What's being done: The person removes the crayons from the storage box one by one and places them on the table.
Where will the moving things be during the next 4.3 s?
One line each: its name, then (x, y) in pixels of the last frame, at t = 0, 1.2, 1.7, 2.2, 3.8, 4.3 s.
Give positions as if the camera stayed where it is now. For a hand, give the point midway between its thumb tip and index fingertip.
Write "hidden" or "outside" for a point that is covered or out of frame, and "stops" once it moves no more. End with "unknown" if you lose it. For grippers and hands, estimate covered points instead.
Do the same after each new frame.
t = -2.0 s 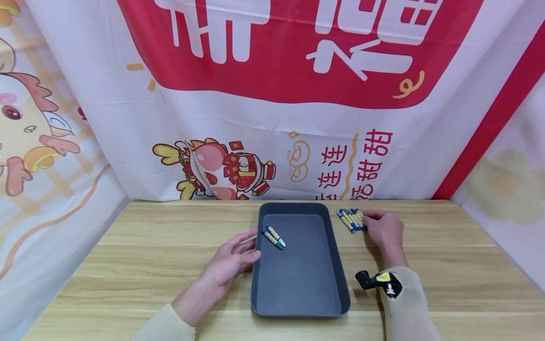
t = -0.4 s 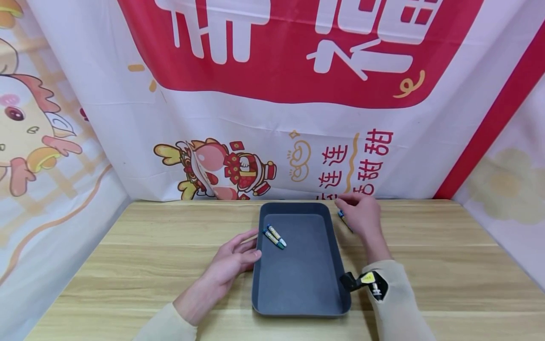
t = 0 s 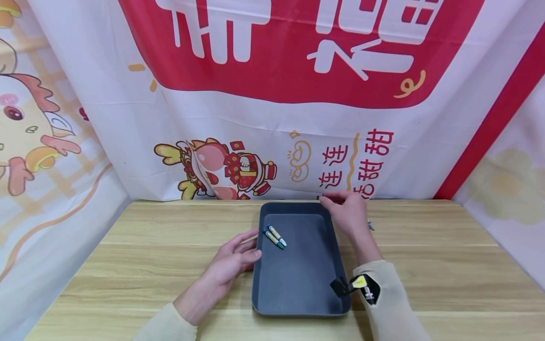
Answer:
right hand: (318, 195) (281, 207) (279, 216) (276, 224) (272, 236) (272, 237)

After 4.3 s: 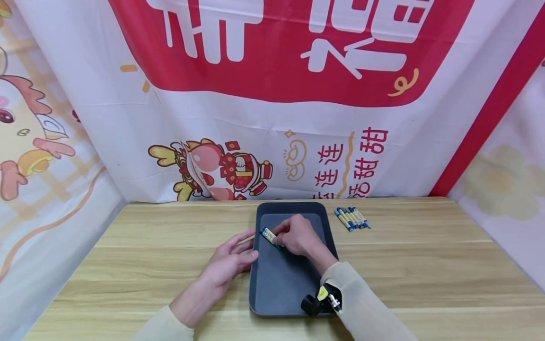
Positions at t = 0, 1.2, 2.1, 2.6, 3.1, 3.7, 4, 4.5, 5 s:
white crayon with yellow wrapper: (272, 235) (275, 226) (280, 216) (291, 208) (309, 204) (329, 203) (339, 201) (353, 203) (360, 209)
right hand: (269, 237) (275, 225) (279, 216) (290, 210) (307, 204) (325, 201) (336, 201) (350, 203) (356, 209)

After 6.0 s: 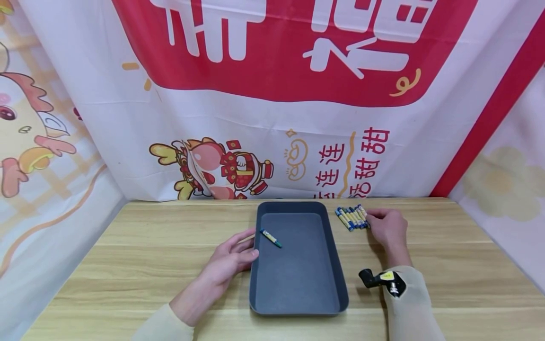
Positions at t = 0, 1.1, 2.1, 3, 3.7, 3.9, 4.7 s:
right hand: (362, 212) (361, 210) (324, 192) (286, 199) (269, 214) (268, 218) (267, 229)

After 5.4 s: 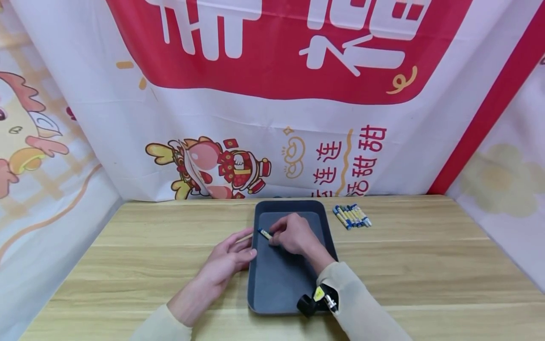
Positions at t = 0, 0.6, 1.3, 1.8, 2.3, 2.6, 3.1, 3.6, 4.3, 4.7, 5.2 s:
green crayon with yellow wrapper: (268, 237) (268, 236) (270, 233) (272, 227) (276, 219) (289, 210) (309, 205) (329, 203) (351, 201) (358, 205) (364, 209)
right hand: (265, 235) (265, 238) (268, 232) (270, 226) (275, 219) (288, 212) (307, 204) (326, 201) (348, 201) (356, 205) (362, 209)

